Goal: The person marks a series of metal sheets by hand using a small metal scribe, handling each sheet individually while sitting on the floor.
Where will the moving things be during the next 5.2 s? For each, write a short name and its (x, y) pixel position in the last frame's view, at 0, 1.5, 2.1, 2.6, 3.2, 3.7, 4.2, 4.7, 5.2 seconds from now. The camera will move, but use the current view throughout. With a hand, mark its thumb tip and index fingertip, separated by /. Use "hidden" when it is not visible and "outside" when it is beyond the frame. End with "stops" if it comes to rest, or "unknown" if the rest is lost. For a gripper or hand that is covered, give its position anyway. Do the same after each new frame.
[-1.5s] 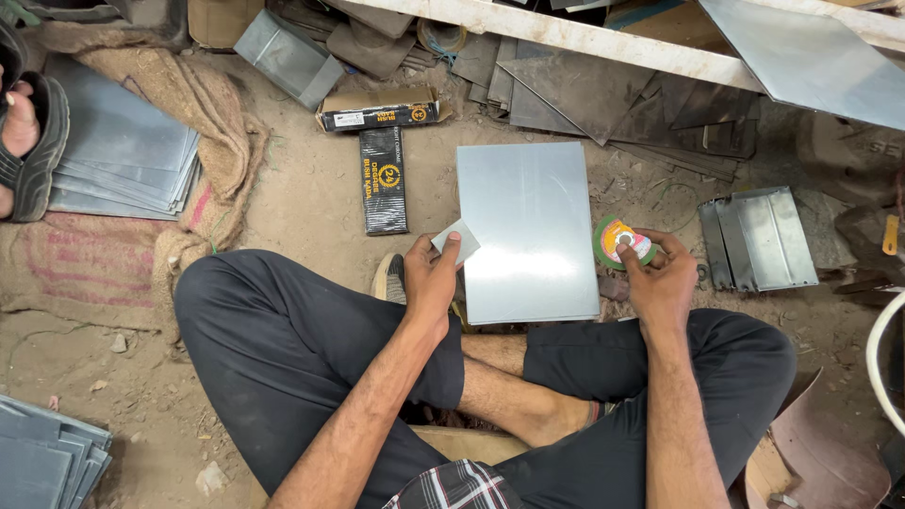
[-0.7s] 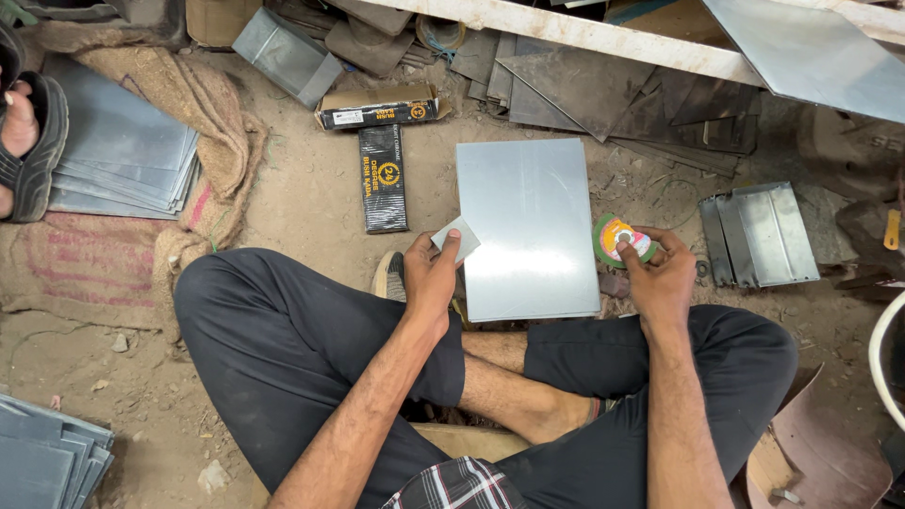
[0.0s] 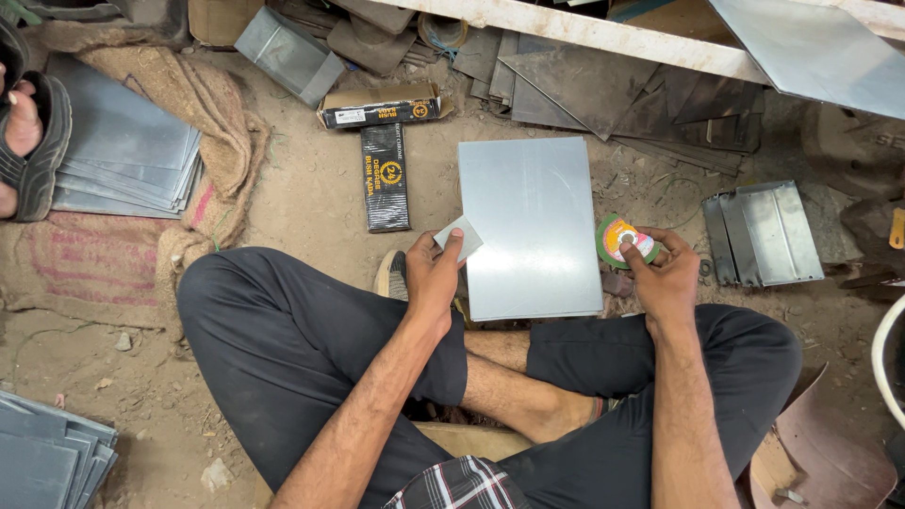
broken green and orange cutting disc: (625, 242) (627, 278) (622, 274) (623, 276) (625, 272) (614, 272) (604, 268) (593, 265) (536, 295)
right hand: (624, 246)/(633, 232) (628, 274)/(630, 266) (624, 266)/(626, 259) (625, 271)/(627, 263) (627, 267)/(628, 258) (617, 268)/(619, 257) (608, 261)/(607, 248) (593, 263)/(595, 247) (535, 302)/(536, 285)

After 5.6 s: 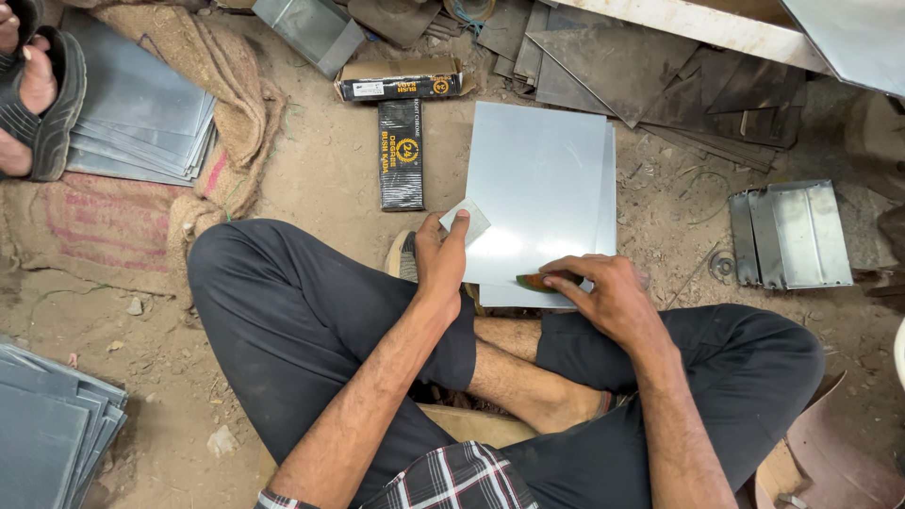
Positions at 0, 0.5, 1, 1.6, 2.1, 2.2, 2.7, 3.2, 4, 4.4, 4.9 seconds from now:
small square metal template: (465, 222) (467, 220) (477, 218) (501, 231) (492, 232) (492, 232) (493, 239) stops
broken green and orange cutting disc: (547, 281) (561, 268) (569, 256) (575, 238) (584, 237) stops
rectangular galvanized metal sheet: (536, 197) (531, 185) (535, 174) stops
left hand: (463, 216)/(464, 210) (464, 215)/(466, 214) (473, 212)/(476, 209) (491, 231)/(485, 217) (444, 223)/(453, 202) (425, 223)/(434, 196) (456, 239)/(469, 208) stops
right hand: (551, 285)/(547, 271) (562, 271)/(560, 254) (569, 258)/(572, 243) (580, 242)/(587, 214) (504, 263)/(507, 226) (500, 262)/(507, 215) (499, 264)/(502, 226) stops

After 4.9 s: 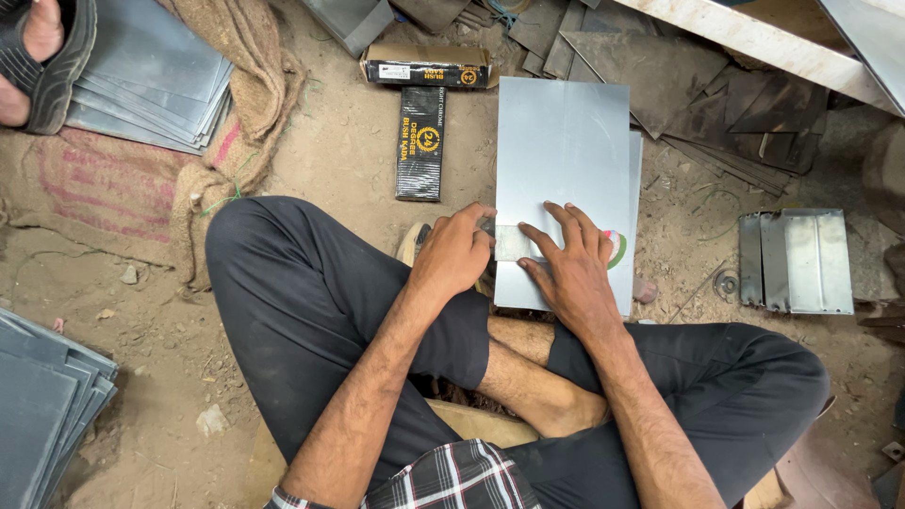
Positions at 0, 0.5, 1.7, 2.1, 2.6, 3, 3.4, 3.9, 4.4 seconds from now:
broken green and orange cutting disc: (614, 247) (614, 247) (614, 247) (614, 247) (614, 247) (614, 247) (600, 249) (603, 259) (555, 254)
left hand: (478, 234)/(489, 213) (478, 232)/(488, 216) (479, 233)/(488, 216) (479, 233)/(489, 216) (479, 233)/(489, 217) (480, 230)/(486, 206) (502, 276)/(511, 245) (506, 293)/(508, 269) (499, 305)/(516, 260)
right hand: (520, 265)/(522, 230) (520, 266)/(522, 230) (521, 268)/(524, 232) (521, 268)/(524, 233) (521, 268)/(529, 228) (592, 243)/(602, 212) (600, 252)/(614, 221) (586, 268)/(618, 240) (552, 250)/(560, 240)

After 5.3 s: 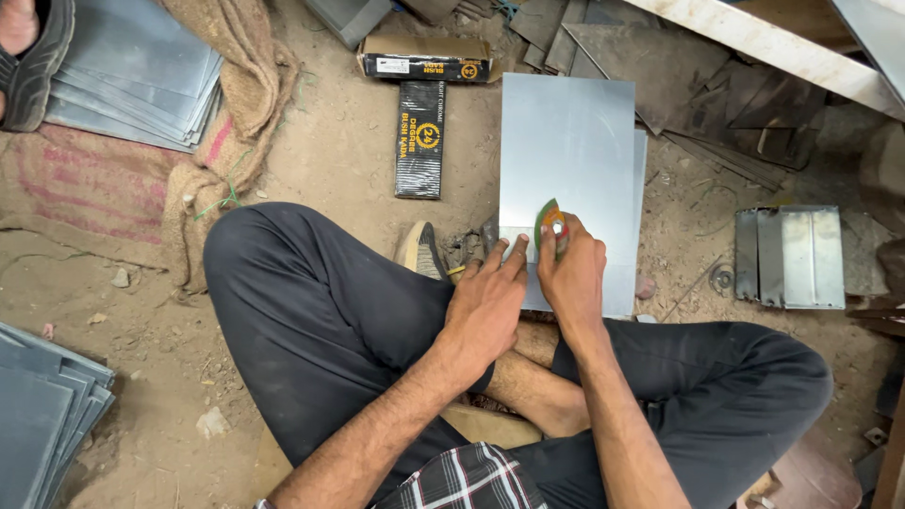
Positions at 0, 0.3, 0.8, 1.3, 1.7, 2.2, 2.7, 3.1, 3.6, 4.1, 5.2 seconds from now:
broken green and orange cutting disc: (552, 228) (548, 243) (556, 240) (552, 263) (550, 265) (551, 224) (551, 236) (552, 258) (549, 240) (548, 258) (556, 214)
left hand: (500, 320)/(516, 267) (499, 308)/(518, 262) (499, 306)/(515, 272) (509, 291)/(518, 268) (505, 300)/(513, 278) (506, 300)/(515, 269) (504, 302)/(518, 267) (508, 311)/(515, 281) (509, 307)/(516, 272) (509, 298)/(520, 263) (517, 315)/(525, 257)
right hand: (549, 230)/(553, 219) (546, 244)/(550, 240) (549, 240)/(552, 232) (545, 263)/(550, 256) (545, 265)/(548, 256) (547, 223)/(552, 216) (549, 239)/(553, 235) (546, 252)/(553, 247) (545, 234)/(552, 228) (547, 252)/(553, 242) (559, 213)/(562, 203)

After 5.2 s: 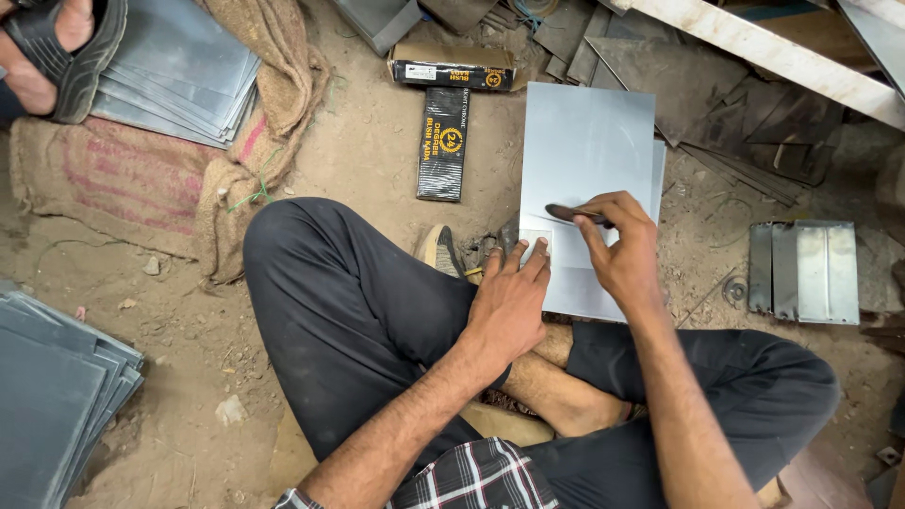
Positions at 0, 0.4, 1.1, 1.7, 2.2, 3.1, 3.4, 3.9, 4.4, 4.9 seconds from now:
broken green and orange cutting disc: (577, 215) (554, 222) (560, 228) (529, 229) (548, 225) (531, 222) (519, 224) (524, 221) (653, 246) (672, 234)
left hand: (531, 316)/(541, 260) (528, 321)/(541, 260) (523, 319)/(541, 258) (525, 326)/(538, 260) (525, 321)/(535, 263) (525, 315)/(536, 258) (524, 326)/(531, 259) (521, 323)/(526, 262) (530, 301)/(531, 268) (531, 255)/(511, 223)
right hand: (576, 218)/(579, 209) (558, 229)/(554, 219) (561, 235)/(556, 222) (540, 241)/(531, 227) (551, 232)/(546, 221) (538, 232)/(535, 220) (531, 236)/(525, 225) (527, 230)/(520, 217) (643, 255)/(660, 245) (670, 237)/(693, 213)

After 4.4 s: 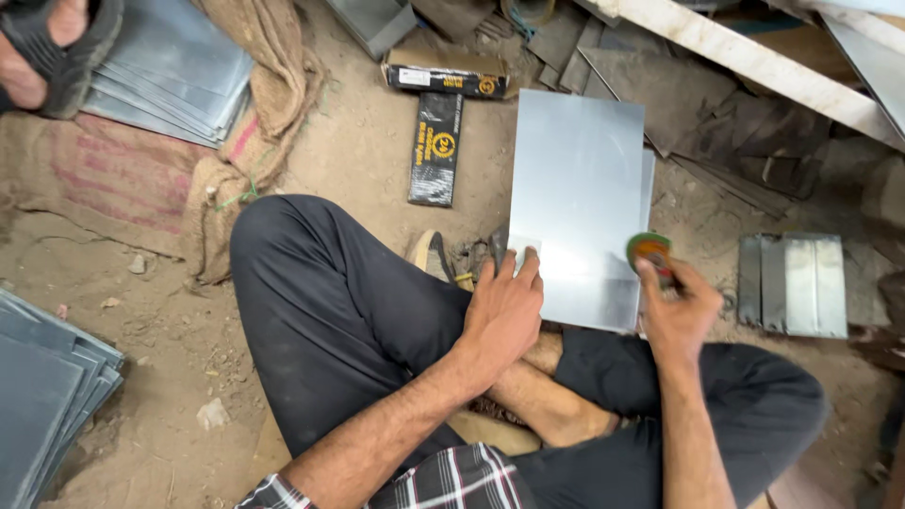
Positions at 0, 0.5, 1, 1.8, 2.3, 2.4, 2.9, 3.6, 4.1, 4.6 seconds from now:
small square metal template: (525, 253) (519, 254) (512, 253) (516, 237) (489, 161) (480, 158) (479, 177) (506, 222) (504, 239) (510, 235)
broken green and orange cutting disc: (651, 256) (670, 244) (670, 248) (726, 250) (722, 254) (721, 254) (687, 254) (689, 249) (677, 253) (694, 254)
rectangular galvanized metal sheet: (575, 187) (583, 186) (582, 187) (601, 188) (585, 230) (579, 227) (579, 218) (596, 205) (599, 205) (610, 208)
left hand: (527, 308)/(529, 276) (529, 262)/(509, 230) (504, 256)/(504, 232) (517, 231)/(515, 212) (484, 157)/(487, 160) (476, 152)/(478, 154) (482, 169)/(488, 173) (505, 224)/(500, 215) (496, 231)/(493, 222) (502, 240)/(501, 216)
right hand: (640, 264)/(658, 254) (667, 246)/(690, 223) (670, 248)/(689, 228) (723, 251)/(751, 239) (720, 255)/(726, 254) (719, 257)/(725, 255) (688, 257)/(691, 254) (692, 252)/(696, 248) (679, 257)/(681, 250) (696, 256)/(701, 251)

